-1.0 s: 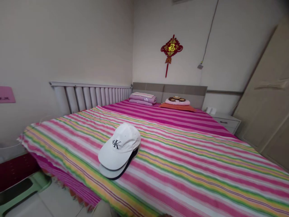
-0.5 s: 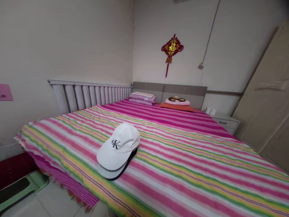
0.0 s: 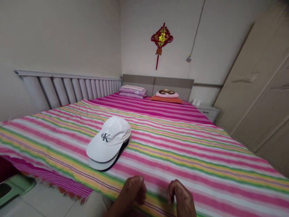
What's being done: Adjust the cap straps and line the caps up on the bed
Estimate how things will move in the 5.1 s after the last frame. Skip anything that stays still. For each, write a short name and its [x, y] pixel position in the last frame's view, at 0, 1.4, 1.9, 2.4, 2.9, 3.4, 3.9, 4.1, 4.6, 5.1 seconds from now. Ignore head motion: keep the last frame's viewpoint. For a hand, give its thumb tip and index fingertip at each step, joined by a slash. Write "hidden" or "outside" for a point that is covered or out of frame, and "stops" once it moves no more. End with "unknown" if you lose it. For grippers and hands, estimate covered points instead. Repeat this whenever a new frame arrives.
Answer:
white CK logo cap: [109, 138] [109, 138] [110, 137] [144, 142] [157, 179] [157, 189] [150, 204] [151, 206] [146, 206] [142, 212]
left hand: [142, 174]/[145, 192] [98, 161]/[99, 164] [98, 152]/[96, 152] [129, 177]/[129, 158] [131, 179]/[137, 177] [131, 164]/[133, 158] [133, 173]/[139, 175] [134, 177]/[141, 174] [144, 170]/[144, 168] [149, 173]/[149, 172]

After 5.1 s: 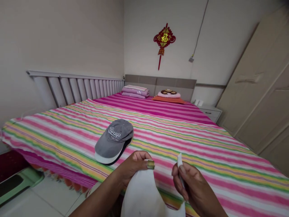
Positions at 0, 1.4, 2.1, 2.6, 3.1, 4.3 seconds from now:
white CK logo cap: [144, 198] [153, 200] [153, 199] [154, 201] [154, 206] [155, 210]
left hand: [152, 163]/[151, 163] [153, 160]/[155, 158] [153, 162]/[155, 159] [157, 171]/[157, 165] [155, 172]/[156, 167] [156, 178]/[155, 171]
right hand: [177, 165]/[172, 175] [163, 163]/[167, 177] [162, 163]/[166, 177] [159, 167]/[163, 180] [161, 171]/[165, 180] [159, 174]/[164, 185]

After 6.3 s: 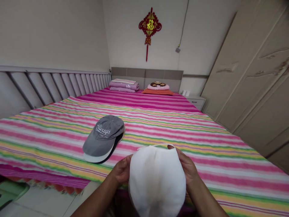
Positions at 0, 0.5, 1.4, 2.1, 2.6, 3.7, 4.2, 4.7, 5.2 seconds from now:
white CK logo cap: [157, 180] [156, 170] [169, 168] [179, 166] [184, 162] [222, 148] [225, 153] [223, 153] [215, 153]
left hand: [131, 164]/[138, 157] [134, 154]/[142, 157] [139, 148]/[149, 149] [147, 149]/[169, 157] [148, 148]/[170, 155] [138, 163]/[141, 161] [140, 165]/[142, 162] [138, 162]/[143, 163] [94, 162]/[95, 160]
right hand: [174, 152]/[171, 148] [180, 152]/[167, 155] [182, 154]/[162, 155] [190, 155]/[172, 153] [194, 158]/[177, 157] [231, 164]/[230, 157] [235, 172]/[239, 172] [225, 175]/[229, 177] [168, 178]/[167, 173]

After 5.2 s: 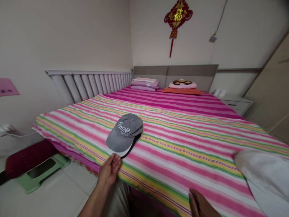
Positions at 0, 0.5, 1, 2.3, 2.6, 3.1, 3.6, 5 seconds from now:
gray Always lettering cap: [125, 131] [125, 130] [158, 146] [189, 198] [188, 198] [193, 213] outside outside
left hand: [115, 156]/[116, 155] [114, 143]/[112, 141] [145, 164]/[144, 151] [158, 163]/[165, 156] [160, 157]/[167, 158] [172, 163]/[176, 162] [188, 171]/[188, 171] [195, 178]/[189, 172]

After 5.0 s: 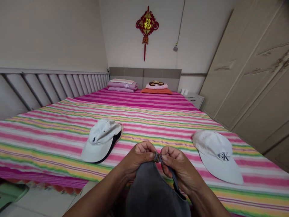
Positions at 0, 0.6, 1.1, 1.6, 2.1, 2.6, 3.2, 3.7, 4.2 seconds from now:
gray Always lettering cap: [154, 195] [153, 194] [152, 193] [152, 194] [152, 191] [152, 196] [154, 198] [163, 201] [159, 200]
left hand: [156, 155]/[154, 153] [153, 153]/[151, 152] [154, 152]/[152, 150] [154, 153]/[151, 156] [147, 146]/[143, 150] [154, 154]/[150, 159] [152, 156]/[146, 161] [158, 166]/[162, 163] [160, 164]/[157, 165]
right hand: [161, 155]/[163, 158] [158, 152]/[160, 157] [159, 152]/[157, 151] [159, 151]/[160, 153] [165, 155]/[162, 166] [160, 164]/[156, 158] [159, 168]/[159, 165] [163, 159]/[165, 164] [167, 156]/[165, 158]

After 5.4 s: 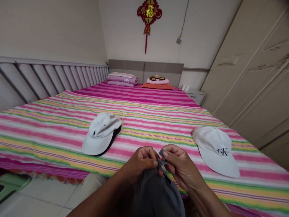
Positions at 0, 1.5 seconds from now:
right hand: [163, 151]/[163, 154] [162, 161]/[159, 156]

